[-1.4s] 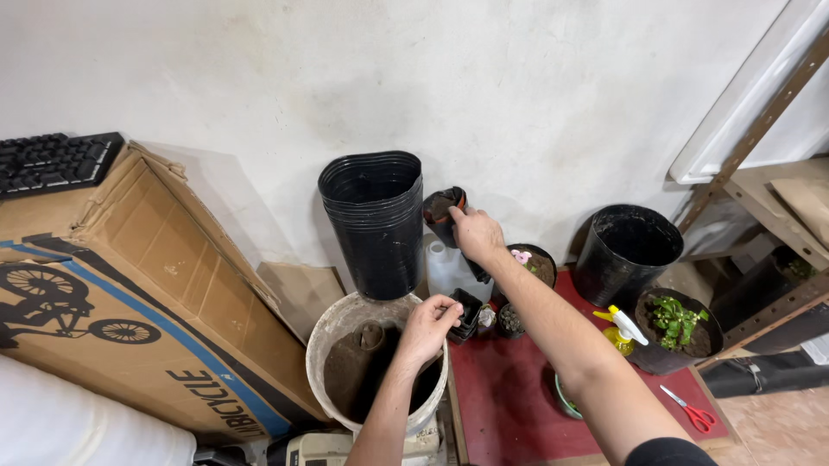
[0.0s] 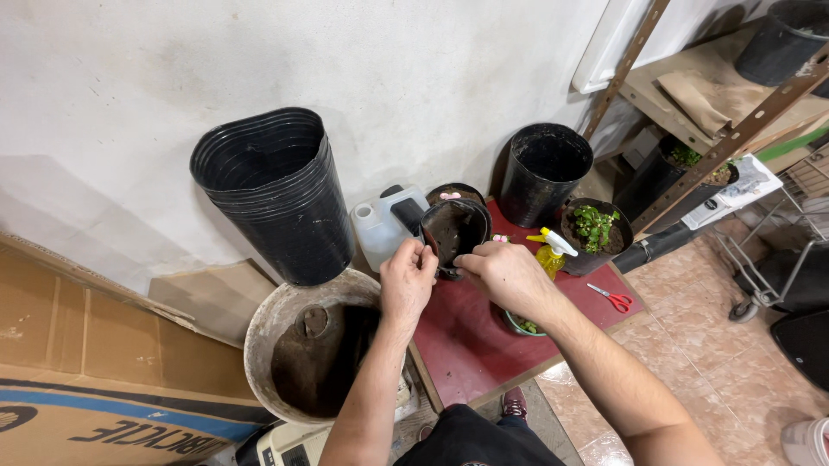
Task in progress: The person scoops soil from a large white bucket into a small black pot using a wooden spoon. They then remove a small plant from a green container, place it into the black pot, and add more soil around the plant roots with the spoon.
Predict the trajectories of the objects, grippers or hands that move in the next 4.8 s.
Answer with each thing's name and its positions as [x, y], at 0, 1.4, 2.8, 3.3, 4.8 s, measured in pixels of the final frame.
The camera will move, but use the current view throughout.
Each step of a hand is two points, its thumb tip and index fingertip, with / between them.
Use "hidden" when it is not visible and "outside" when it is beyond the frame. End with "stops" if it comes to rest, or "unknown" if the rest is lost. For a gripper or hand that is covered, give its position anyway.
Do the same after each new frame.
small black plastic pot: [456, 237] [446, 312] [350, 329] [345, 309] [295, 321]
orange plastic grow bag: [448, 228] [390, 165] [388, 174] stops
left hand: [423, 247]/[426, 260] [417, 323]/[413, 326] [302, 350]/[291, 350] [380, 337]/[337, 319] [311, 355]/[254, 329]
right hand: [465, 269]/[468, 269] [401, 164]/[397, 158] [375, 352]/[350, 310] [352, 333]/[354, 286] [379, 338]/[379, 339]

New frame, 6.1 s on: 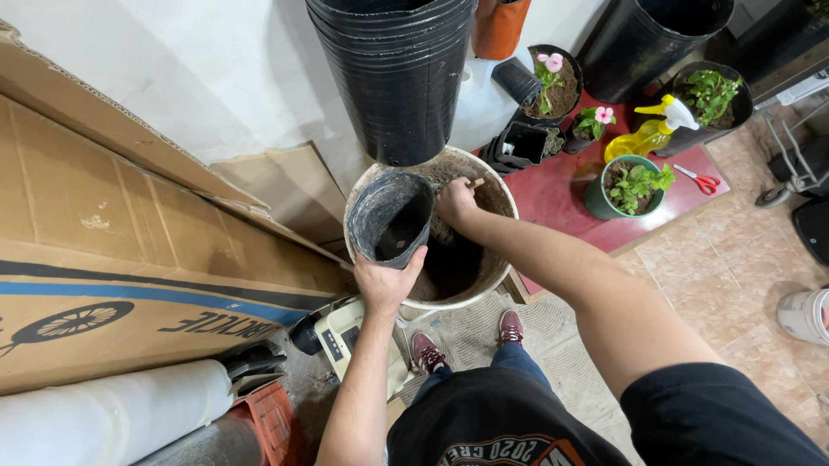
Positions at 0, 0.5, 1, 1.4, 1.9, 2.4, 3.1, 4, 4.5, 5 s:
wooden spoon: [471, 186] [455, 189] [461, 197] [461, 191] [472, 212] [494, 202] [483, 204] [468, 214] [461, 220] [458, 215]
right hand: [446, 201]/[456, 202] [447, 201]/[454, 198] [455, 195]/[456, 197] [450, 216]/[453, 212] [452, 238]/[458, 236] [457, 232]/[469, 234] [467, 231]/[479, 230] [599, 154]/[548, 118] [445, 168]/[443, 180] [457, 210]/[462, 209]

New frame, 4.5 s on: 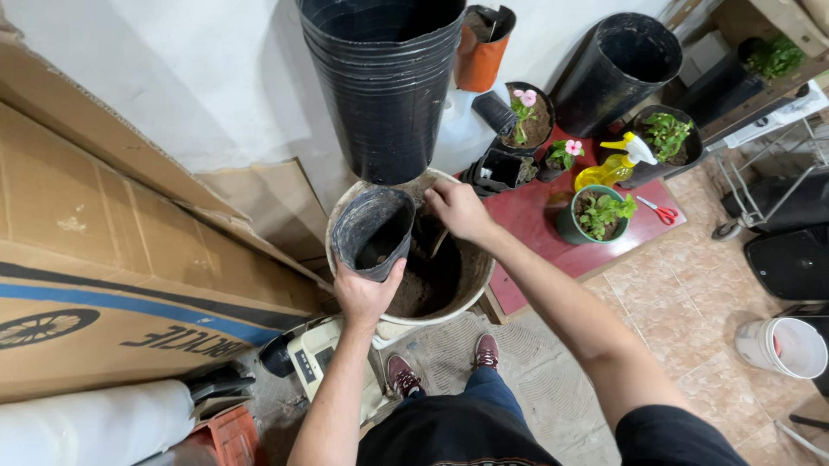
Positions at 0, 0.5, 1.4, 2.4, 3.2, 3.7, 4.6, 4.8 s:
small black plastic pot: [373, 233] [371, 237] [378, 238] [373, 236] [410, 245] [398, 251] [425, 246] [417, 241]
wooden spoon: [439, 241] [436, 237] [440, 255] [445, 281] [498, 225] [476, 252] [510, 253] [514, 256]
left hand: [402, 260]/[350, 246] [402, 261]/[349, 244] [405, 262]/[350, 246] [404, 266]/[340, 240] [404, 266]/[369, 233] [409, 273]/[359, 242] [444, 286]/[408, 241] [440, 276]/[390, 235]
right hand: [425, 191]/[423, 202] [436, 232]/[441, 232] [449, 253]/[459, 255] [449, 280]/[476, 275] [512, 217]/[548, 225] [502, 253]/[499, 235] [548, 262]/[540, 245] [547, 267]/[534, 249]

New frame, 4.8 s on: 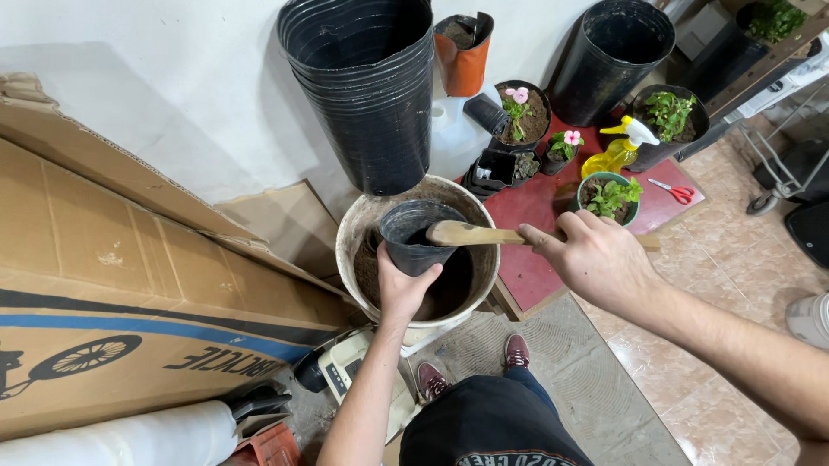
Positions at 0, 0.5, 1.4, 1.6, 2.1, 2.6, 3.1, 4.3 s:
small black plastic pot: [420, 236] [399, 235] [409, 235] [426, 239] [409, 257] [391, 247] [390, 246] [373, 243]
wooden spoon: [505, 236] [503, 227] [507, 219] [487, 216] [480, 205] [470, 238] [458, 215] [459, 276]
left hand: [444, 266]/[395, 233] [433, 264]/[390, 239] [431, 265]/[384, 235] [446, 279]/[403, 237] [437, 279]/[416, 246] [416, 268]/[387, 244] [406, 264]/[361, 243] [400, 260]/[340, 244]
right hand: [541, 244]/[526, 228] [545, 242]/[532, 225] [527, 250]/[525, 240] [493, 247]/[485, 258] [490, 229]/[476, 244] [493, 240]/[493, 242] [444, 225]/[453, 226] [468, 271]/[503, 277]

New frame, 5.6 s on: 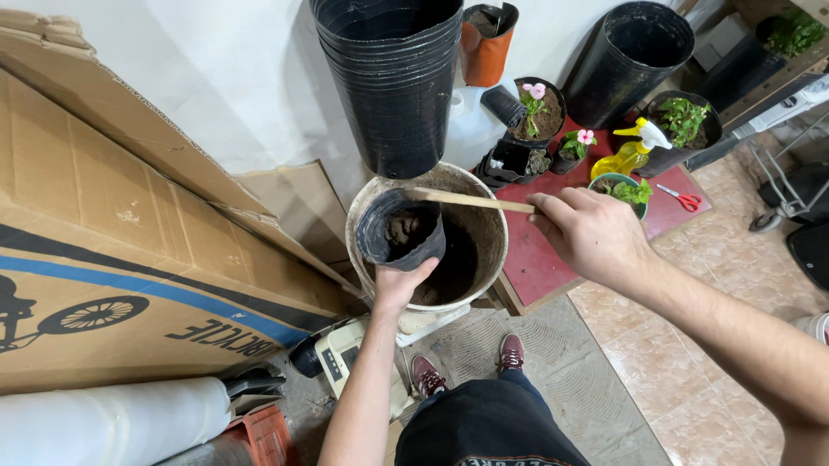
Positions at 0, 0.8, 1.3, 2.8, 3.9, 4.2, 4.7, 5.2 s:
small black plastic pot: [400, 230] [401, 225] [400, 224] [398, 225] [413, 223] [426, 229] [433, 232] [433, 230]
wooden spoon: [492, 203] [474, 224] [452, 219] [472, 241] [525, 212] [497, 191] [504, 205] [480, 234]
left hand: [435, 261]/[406, 227] [414, 240]/[367, 218] [414, 242]/[370, 222] [409, 239]/[367, 225] [416, 246]/[375, 218] [430, 255]/[390, 220] [446, 254]/[402, 216] [437, 253]/[402, 224]
right hand: [536, 212]/[537, 201] [501, 228]/[506, 232] [449, 206]/[453, 207] [448, 252]/[457, 255] [544, 207]/[582, 227] [517, 191]/[544, 207] [537, 215]/[549, 208] [511, 240]/[528, 234]

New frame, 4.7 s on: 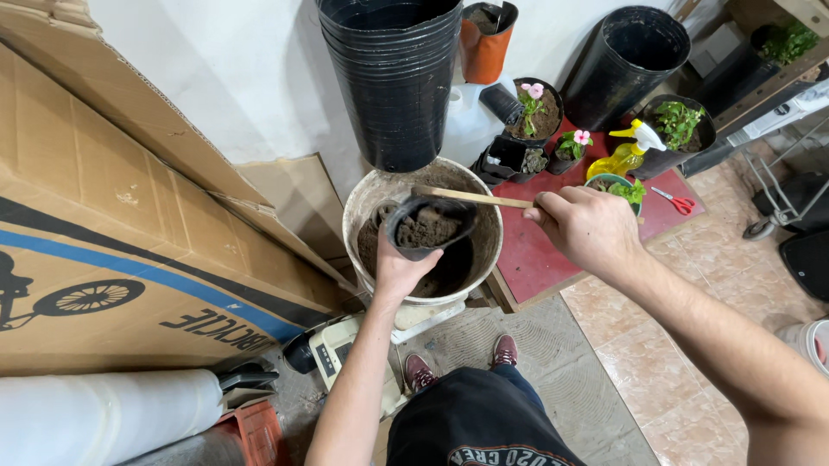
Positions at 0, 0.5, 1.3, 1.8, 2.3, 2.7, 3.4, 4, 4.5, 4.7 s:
small black plastic pot: [429, 227] [429, 224] [387, 219] [387, 227] [416, 232] [434, 216] [582, 202] [555, 242] stops
wooden spoon: [499, 201] [475, 228] [506, 205] [496, 225] [487, 241] stops
left hand: [441, 249]/[399, 210] [432, 247]/[399, 219] [406, 247]/[364, 214] [415, 255]/[380, 222] [441, 270]/[402, 223] [488, 253]/[413, 211] [587, 238]/[550, 191] [555, 260]/[534, 230] [522, 252]/[519, 232] [531, 243]/[538, 228]
right hand: [530, 211]/[542, 205] [504, 234]/[521, 229] [524, 222]/[545, 229] [444, 258]/[443, 216] [411, 280]/[428, 205] [433, 268]/[447, 205] [565, 237]/[587, 192] [555, 265]/[561, 245] [577, 268]/[572, 257] [593, 259]/[590, 255]

